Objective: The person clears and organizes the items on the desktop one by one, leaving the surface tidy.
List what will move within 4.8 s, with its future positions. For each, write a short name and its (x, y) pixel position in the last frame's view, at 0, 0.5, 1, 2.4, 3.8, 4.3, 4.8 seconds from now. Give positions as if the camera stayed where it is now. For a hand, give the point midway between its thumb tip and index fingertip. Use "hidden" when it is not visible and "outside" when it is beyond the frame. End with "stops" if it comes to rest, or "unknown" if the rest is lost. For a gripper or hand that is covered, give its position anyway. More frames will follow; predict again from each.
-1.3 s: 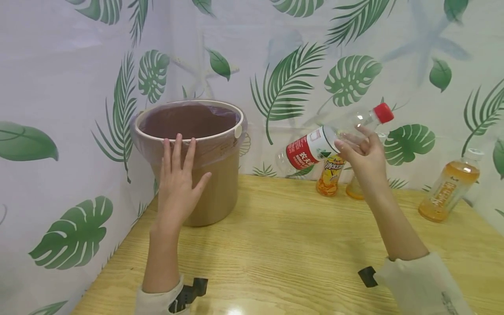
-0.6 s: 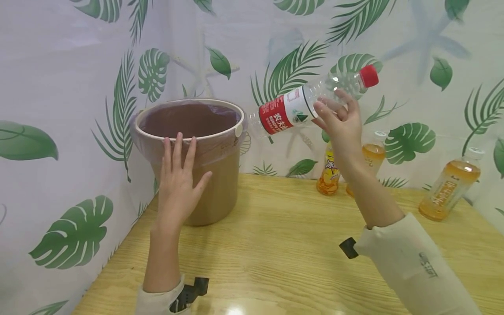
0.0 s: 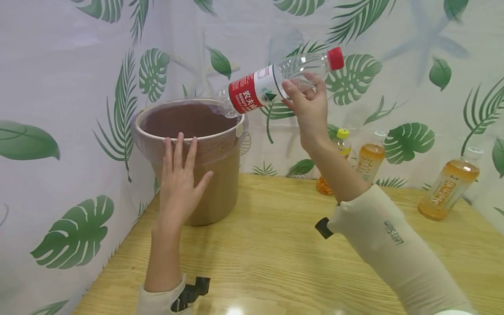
clear water bottle with red cap and label: (277, 83) (241, 97) (229, 109) (220, 127) hidden hidden hidden
right hand: (299, 84) (264, 94) (248, 105) (236, 117) (296, 121) (341, 130) (345, 143)

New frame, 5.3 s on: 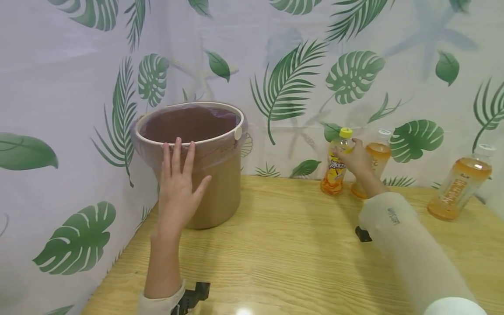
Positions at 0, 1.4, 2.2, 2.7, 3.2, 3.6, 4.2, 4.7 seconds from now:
iced tea bottle with yellow cap and label: (337, 163) (328, 160) (315, 151) (310, 135) (308, 111) (297, 97) (252, 104) (230, 115)
right hand: (345, 145) (341, 143) (334, 135) (332, 122) (337, 104) (332, 95) (289, 100) (264, 108)

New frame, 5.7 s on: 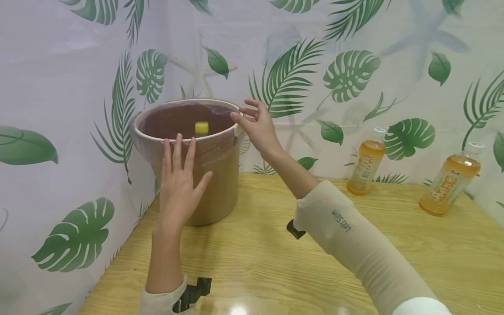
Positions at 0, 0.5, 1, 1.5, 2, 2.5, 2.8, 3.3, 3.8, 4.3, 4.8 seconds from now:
orange drink bottle with white cap: (367, 162) (367, 162) (367, 162) (367, 162) (367, 162) (368, 161) (368, 161) (366, 165) (362, 170) (356, 169) (346, 167)
right hand: (248, 111) (254, 115) (291, 124) (345, 129) (379, 139) (372, 143) (372, 143) (372, 145) (368, 149) (362, 150) (354, 149)

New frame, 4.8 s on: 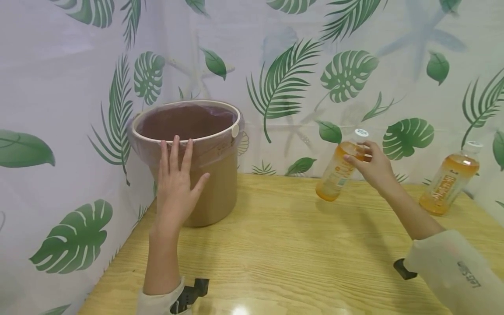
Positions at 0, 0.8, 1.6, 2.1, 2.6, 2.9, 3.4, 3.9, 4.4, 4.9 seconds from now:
orange drink bottle with white cap: (341, 166) (326, 158) (316, 138) (310, 130) (307, 122) (307, 118) (303, 109) (294, 101) (275, 98) (253, 105)
right hand: (352, 149) (340, 141) (334, 123) (331, 116) (332, 111) (334, 108) (337, 101) (330, 100) (312, 99) (289, 105)

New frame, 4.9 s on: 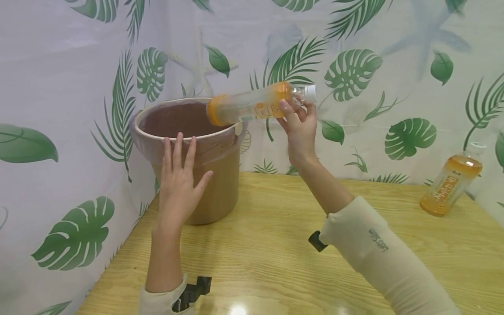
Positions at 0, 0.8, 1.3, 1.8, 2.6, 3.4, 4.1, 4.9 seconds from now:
orange drink bottle with white cap: (258, 103) (235, 107) (222, 126) stops
right hand: (293, 103) (265, 100) (256, 107) (265, 117) (334, 138) (414, 152) (469, 159) (461, 161)

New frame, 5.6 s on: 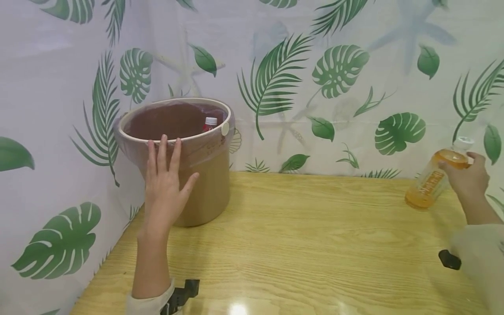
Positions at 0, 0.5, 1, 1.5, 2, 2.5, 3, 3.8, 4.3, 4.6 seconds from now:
orange drink bottle with white cap: (437, 174) (426, 171) (403, 170) (377, 167) (350, 163) (328, 156) (314, 146) (298, 127) (287, 111) (279, 101)
right hand: (447, 157) (437, 154) (416, 152) (393, 149) (369, 144) (348, 138) (335, 129) (324, 111) (319, 98) (314, 88)

